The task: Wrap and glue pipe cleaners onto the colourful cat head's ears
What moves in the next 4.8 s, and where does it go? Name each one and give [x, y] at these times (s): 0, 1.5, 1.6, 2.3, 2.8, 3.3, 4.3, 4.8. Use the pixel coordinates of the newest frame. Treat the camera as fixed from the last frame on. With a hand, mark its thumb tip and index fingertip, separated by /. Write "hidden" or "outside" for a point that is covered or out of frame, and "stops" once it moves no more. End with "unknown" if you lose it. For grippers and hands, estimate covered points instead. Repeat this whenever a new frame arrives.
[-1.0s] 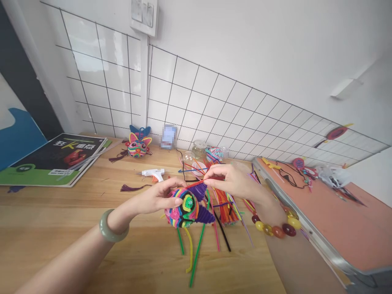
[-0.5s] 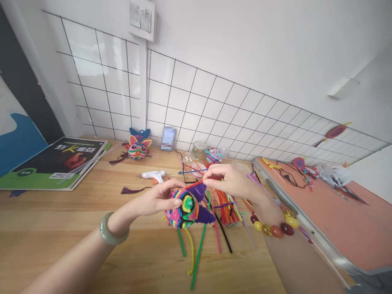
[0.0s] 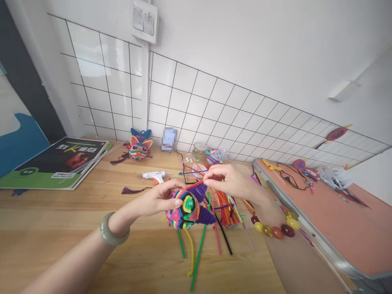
colourful cat head with purple ears: [186, 208] [166, 171] [164, 167] [138, 149] [137, 147] [140, 152] [154, 162] [154, 162]
white hot glue gun: [156, 176] [156, 176] [156, 176] [156, 176] [148, 179] [182, 160] [180, 158] [175, 160]
short red pipe cleaner: [197, 184] [170, 207] stops
left hand: [182, 203]/[188, 193] [167, 167]/[166, 161] [162, 162]/[163, 159] [130, 145]/[137, 146] [130, 145]/[133, 143] [148, 155]/[135, 140] [164, 170]/[155, 150] [165, 171]/[156, 151]
right hand: [206, 182]/[204, 186] [199, 211]/[197, 214] [197, 210]/[194, 211] [173, 194]/[171, 193] [159, 183]/[164, 189] [196, 164]/[191, 168] [196, 173]/[192, 177] [191, 178]/[189, 182]

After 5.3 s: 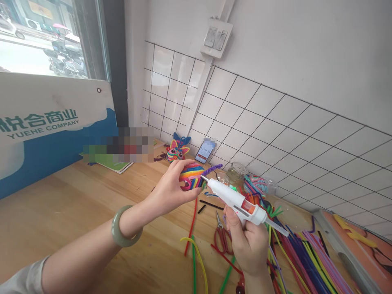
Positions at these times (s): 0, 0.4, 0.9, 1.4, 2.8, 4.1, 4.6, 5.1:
colourful cat head with purple ears: [192, 176] [192, 175] [193, 176] [192, 176] [192, 176] [184, 163] [185, 163] [191, 169]
white hot glue gun: [238, 203] [239, 203] [240, 203] [241, 203] [242, 203] [254, 191] [171, 215] [172, 215]
left hand: [200, 189]/[198, 164] [201, 189]/[198, 164] [200, 189]/[198, 164] [200, 189]/[197, 165] [201, 189]/[197, 165] [193, 171]/[185, 151] [191, 168]/[182, 148] [198, 174]/[189, 154]
right hand: [228, 213]/[225, 219] [228, 212]/[227, 223] [228, 211]/[225, 217] [228, 210]/[225, 205] [229, 210]/[225, 200] [252, 195]/[241, 195] [173, 216]/[170, 219] [207, 208]/[204, 211]

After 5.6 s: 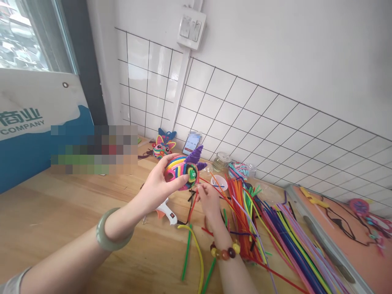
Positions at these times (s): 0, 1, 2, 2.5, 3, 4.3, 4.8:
colourful cat head with purple ears: [183, 171] [186, 207] [191, 211] [191, 213] [191, 214] [191, 220] [191, 219]
short red pipe cleaner: [194, 202] [209, 192] [212, 196] [212, 197] [212, 199] [210, 206] [209, 205]
left hand: [189, 174]/[183, 157] [191, 204]/[201, 184] [196, 208]/[205, 196] [194, 207]/[203, 200] [195, 210]/[203, 201] [194, 220]/[203, 208] [193, 217]/[204, 208]
right hand: [200, 186]/[196, 190] [221, 201]/[211, 193] [223, 204]/[214, 200] [223, 204]/[213, 200] [223, 204]/[213, 202] [214, 209]/[205, 210] [214, 209]/[206, 210]

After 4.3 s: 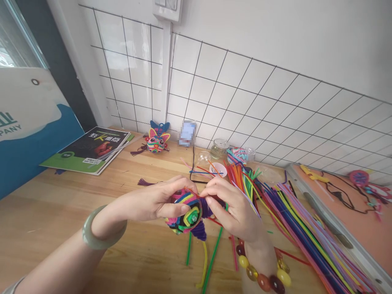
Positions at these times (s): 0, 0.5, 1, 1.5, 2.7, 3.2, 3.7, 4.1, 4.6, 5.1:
colourful cat head with purple ears: [186, 212] [186, 211] [185, 209] [182, 203] [183, 202] [183, 202] [183, 202] [183, 199] stops
short red pipe cleaner: [202, 197] [201, 196] [200, 194] [206, 186] [203, 187] [202, 186] [203, 185] [206, 184] stops
left hand: [189, 211]/[199, 198] [188, 208]/[199, 198] [186, 205]/[198, 196] [185, 195]/[193, 189] [185, 196]/[195, 189] [186, 196]/[194, 190] [186, 195]/[194, 190] [186, 193]/[193, 188] [187, 193]/[193, 188] [186, 190]/[194, 186]
right hand: [209, 198]/[200, 200] [210, 198]/[201, 199] [209, 196]/[199, 194] [219, 192]/[211, 185] [211, 188]/[207, 194] [211, 188]/[207, 194] [211, 188]/[207, 193] [219, 185]/[209, 187] [212, 187]/[207, 189] [221, 185]/[210, 180]

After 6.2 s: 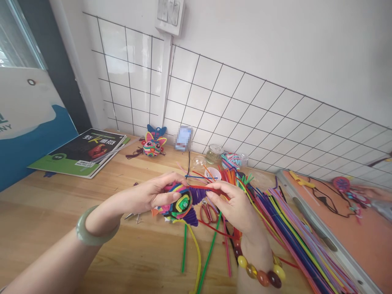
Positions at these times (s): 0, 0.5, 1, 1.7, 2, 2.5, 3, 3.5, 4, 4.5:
right hand: [209, 193]/[204, 189] [206, 190]/[201, 195] [205, 191]/[203, 198] [203, 193]/[199, 196] [204, 193]/[200, 187] [203, 193]/[198, 190] [203, 193]/[199, 193] [203, 192]/[201, 196] [202, 194]/[197, 190] [204, 192]/[199, 186]

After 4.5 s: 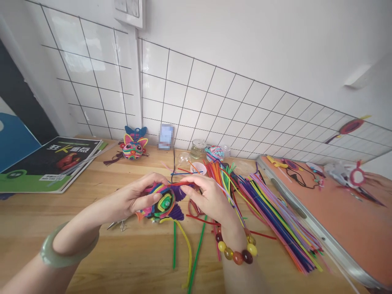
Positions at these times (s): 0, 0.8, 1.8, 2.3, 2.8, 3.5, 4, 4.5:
right hand: [184, 187]/[179, 182] [191, 185]/[186, 187] [188, 187]/[182, 190] [186, 187]/[182, 193] [186, 187]/[181, 194] [187, 188]/[183, 197] [184, 190]/[180, 195] [184, 189]/[178, 187]

